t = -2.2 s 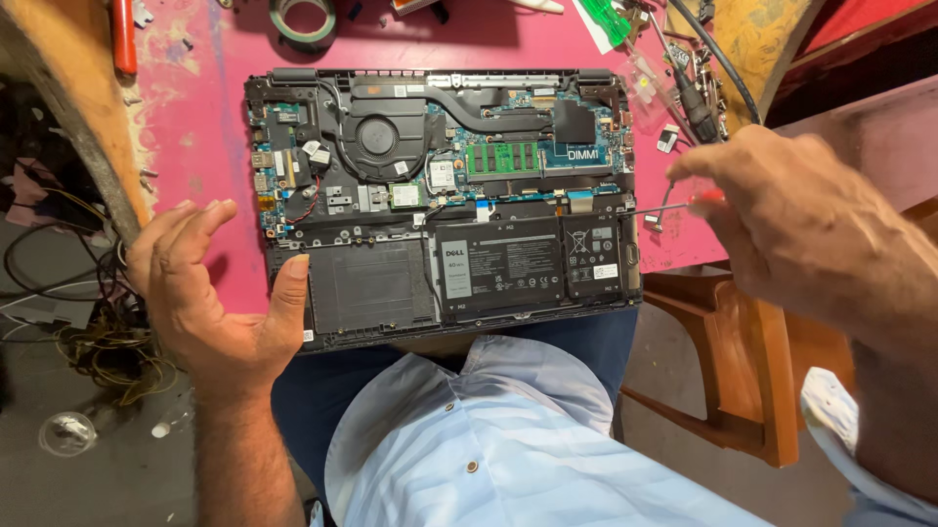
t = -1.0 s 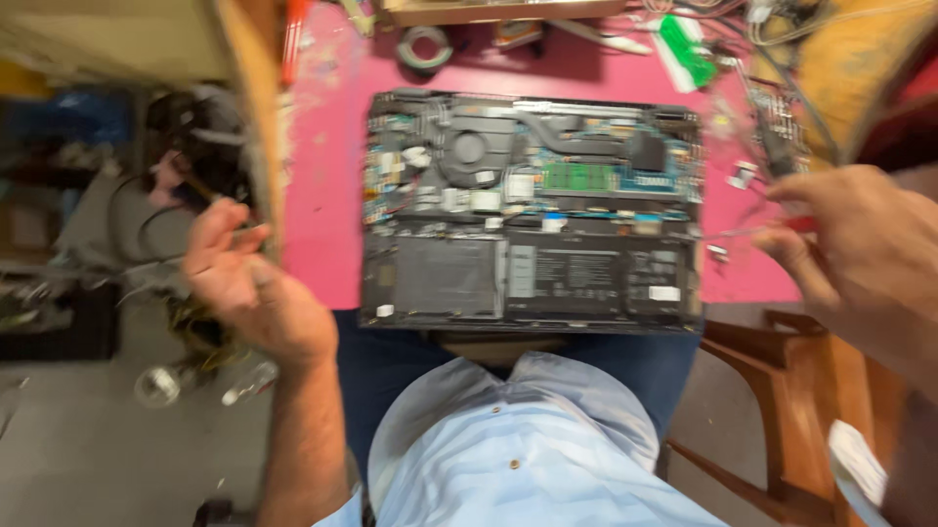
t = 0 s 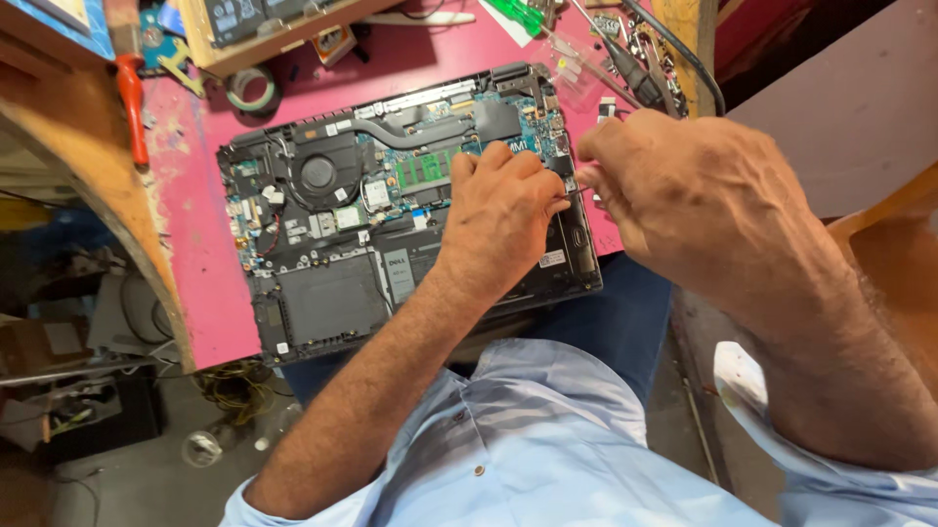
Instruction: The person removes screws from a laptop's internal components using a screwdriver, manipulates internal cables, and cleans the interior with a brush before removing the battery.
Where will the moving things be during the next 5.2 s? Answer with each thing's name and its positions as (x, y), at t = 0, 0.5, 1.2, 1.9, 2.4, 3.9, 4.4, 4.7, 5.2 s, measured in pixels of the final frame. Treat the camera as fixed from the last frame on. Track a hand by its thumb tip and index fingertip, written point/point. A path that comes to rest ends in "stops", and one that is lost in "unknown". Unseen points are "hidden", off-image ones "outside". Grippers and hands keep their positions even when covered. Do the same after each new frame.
red-handled screwdriver: (583, 187) (595, 182) (612, 189) (740, 113) (714, 119) (721, 126) (697, 121) (650, 201) (615, 195)
left hand: (564, 207)/(555, 202) (550, 202)/(546, 202) (551, 203)/(548, 205) (560, 205)/(553, 196) (559, 201)/(554, 190) (519, 193)/(521, 183) (535, 217)/(542, 192) (548, 228)/(547, 188) (550, 230)/(547, 192)
right hand: (600, 190)/(601, 157) (602, 189)/(574, 144) (615, 191)/(623, 170) (777, 129)/(754, 148) (762, 133)/(743, 149) (772, 132)/(755, 137) (733, 134)/(729, 134) (659, 214)/(678, 199) (632, 225)/(637, 199)

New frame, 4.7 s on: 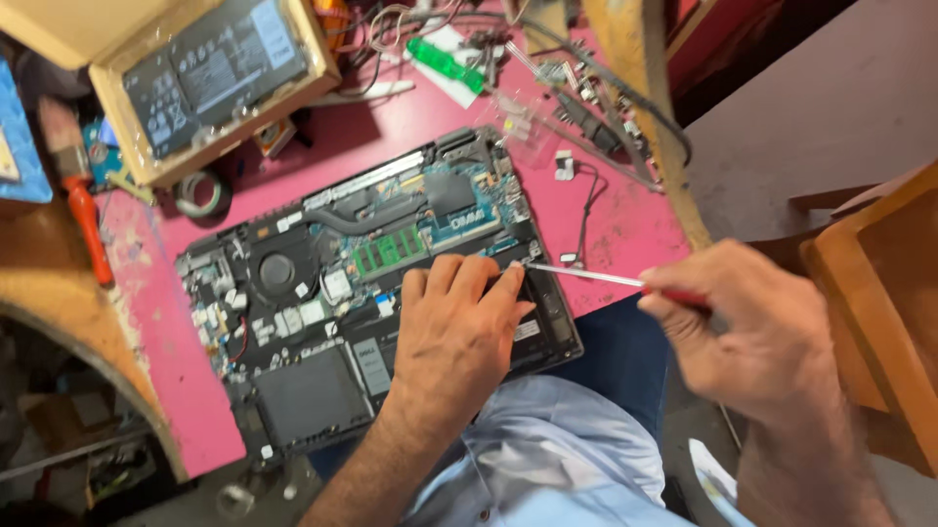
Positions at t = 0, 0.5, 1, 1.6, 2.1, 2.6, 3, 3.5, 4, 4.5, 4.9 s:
red-handled screwdriver: (630, 283) (589, 288) (580, 292) (729, 156) (715, 160) (716, 125) (737, 137) (768, 153) (805, 172) (797, 241) (547, 313)
left hand: (527, 312)/(519, 269) (530, 312)/(520, 272) (531, 310)/(522, 277) (517, 266)/(536, 254) (527, 260)/(525, 246) (517, 262)/(512, 256) (234, 380)/(225, 380) (172, 397)/(168, 399) (177, 442)/(165, 441) (266, 416)/(255, 418) (259, 418)/(248, 422)
right hand: (642, 297)/(661, 280) (613, 318)/(612, 296) (608, 337)/(601, 302) (765, 181)/(760, 180) (750, 178)/(748, 181) (757, 182)/(747, 200) (759, 202)/(758, 224) unknown

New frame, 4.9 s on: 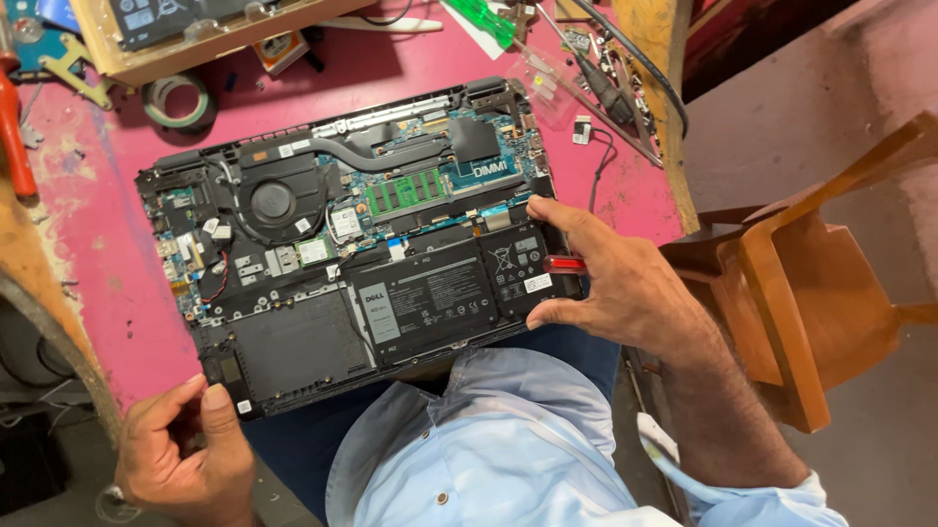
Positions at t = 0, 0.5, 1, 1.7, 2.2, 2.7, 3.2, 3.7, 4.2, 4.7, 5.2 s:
red-handled screwdriver: (566, 265) (543, 264) (537, 261) (539, 255) (540, 254) (485, 377) (390, 388) (342, 410) (325, 427) (346, 409) (364, 398)
left hand: (217, 381)/(199, 387) (227, 380)/(211, 388) (224, 390)/(206, 391) (299, 360)/(283, 351) (391, 363)/(368, 269) (396, 394)/(343, 283) (391, 394)/(326, 286) (394, 387)/(340, 290) stops
right hand: (533, 321)/(541, 202) (531, 333)/(521, 198) (527, 333)/(521, 193) (529, 329)/(512, 196) (526, 321)/(513, 197) (468, 393)/(482, 348) (391, 398)/(382, 367) (356, 407)/(352, 383) (395, 442)/(310, 413) (378, 408)/(303, 391) (399, 400)/(333, 383)

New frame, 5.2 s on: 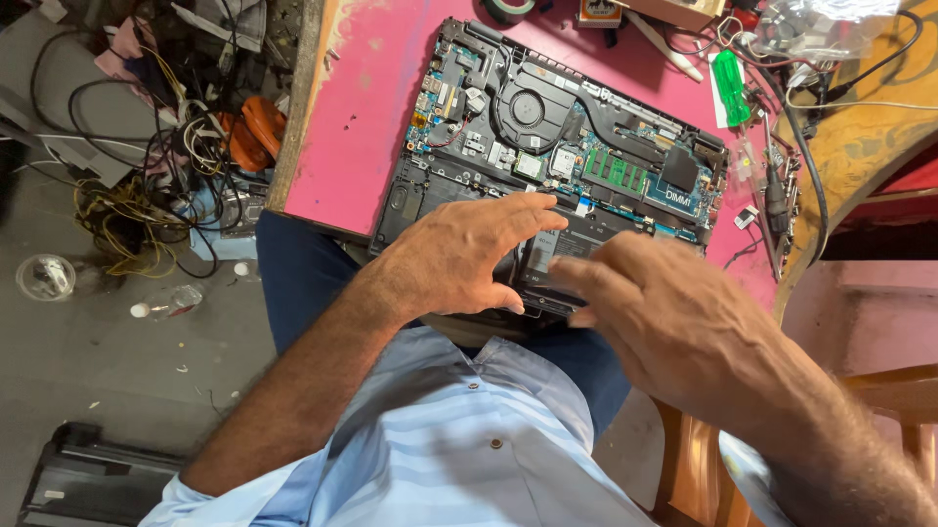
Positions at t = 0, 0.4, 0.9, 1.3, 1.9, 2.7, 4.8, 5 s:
red-handled screwdriver: (566, 302) (574, 294) (563, 296) (577, 285) (579, 297) (583, 313) hidden (765, 293)
left hand: (518, 310)/(562, 215) (508, 298)/(536, 231) (502, 302)/(496, 288) (507, 301)/(504, 288) (510, 296)/(519, 288) (504, 309)/(514, 288) (330, 142)/(327, 134) (304, 136)/(300, 145)
right hand: (588, 322)/(559, 273) (580, 327)/(564, 273) (594, 313)/(574, 274) (582, 315)/(583, 263) (583, 326)/(585, 278) (609, 328)/(610, 300) (740, 307)/(735, 310) (785, 319)/(779, 321)

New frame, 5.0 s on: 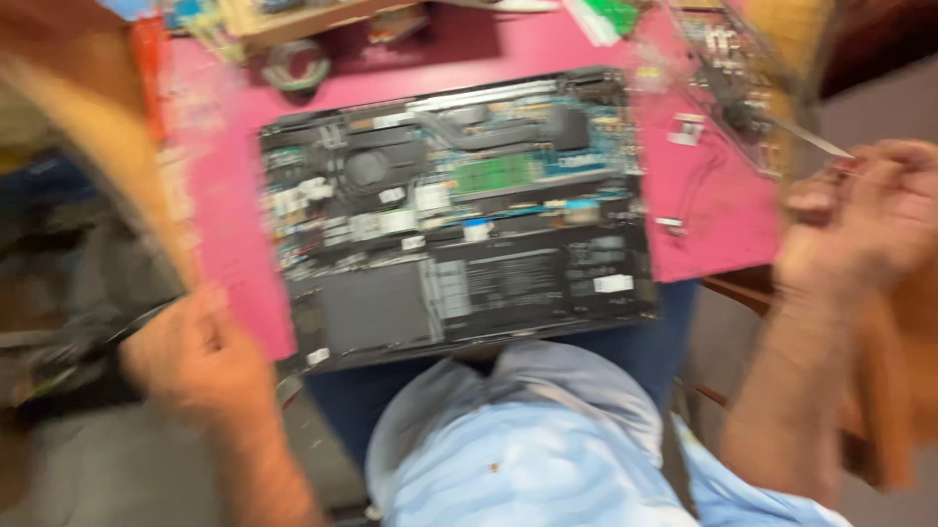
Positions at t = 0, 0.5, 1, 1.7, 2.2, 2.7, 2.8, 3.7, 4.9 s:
red-handled screwdriver: (830, 149) (786, 201) (742, 180) (737, 176) (788, 165) (861, 146) (848, 162) (706, 335) (655, 325)
left hand: (210, 295)/(217, 299) (216, 314)/(218, 304) (219, 312)/(223, 303) (524, 343)/(510, 252) (546, 318)/(561, 208) (541, 324)/(553, 206) (542, 328)/(559, 204) (545, 335)/(539, 228) (535, 333)/(541, 227)
right hand: (874, 172)/(869, 177) (790, 207)/(808, 215) (720, 169)/(749, 168) (716, 161)/(752, 142) (758, 144)/(811, 137) (853, 158)/(862, 143) (868, 178)/(881, 185) (712, 337)/(742, 329) (714, 348)/(657, 315)

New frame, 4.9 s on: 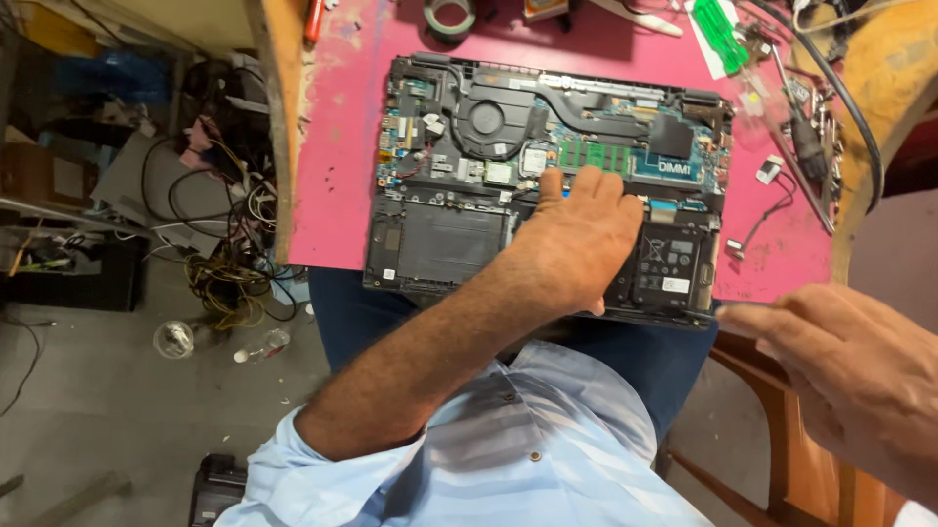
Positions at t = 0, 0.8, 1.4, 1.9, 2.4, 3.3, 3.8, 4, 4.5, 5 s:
red-handled screwdriver: (721, 315) (721, 321) (748, 320) (755, 316) (758, 324) (855, 251) (900, 217) (895, 226) (886, 234) (868, 236)
left hand: (592, 311)/(625, 213) (600, 313)/(625, 221) (600, 313)/(631, 216) (669, 318)/(687, 291) (676, 315)/(677, 306) (691, 308)/(686, 307) (688, 331)/(692, 313) (688, 331)/(693, 311) (696, 325)/(705, 308) (545, 245)/(556, 247)
right hand: (774, 345)/(728, 304) (781, 364)/(739, 312) (756, 362)/(779, 313) (783, 346)/(785, 317) (765, 358)/(783, 304) unknown

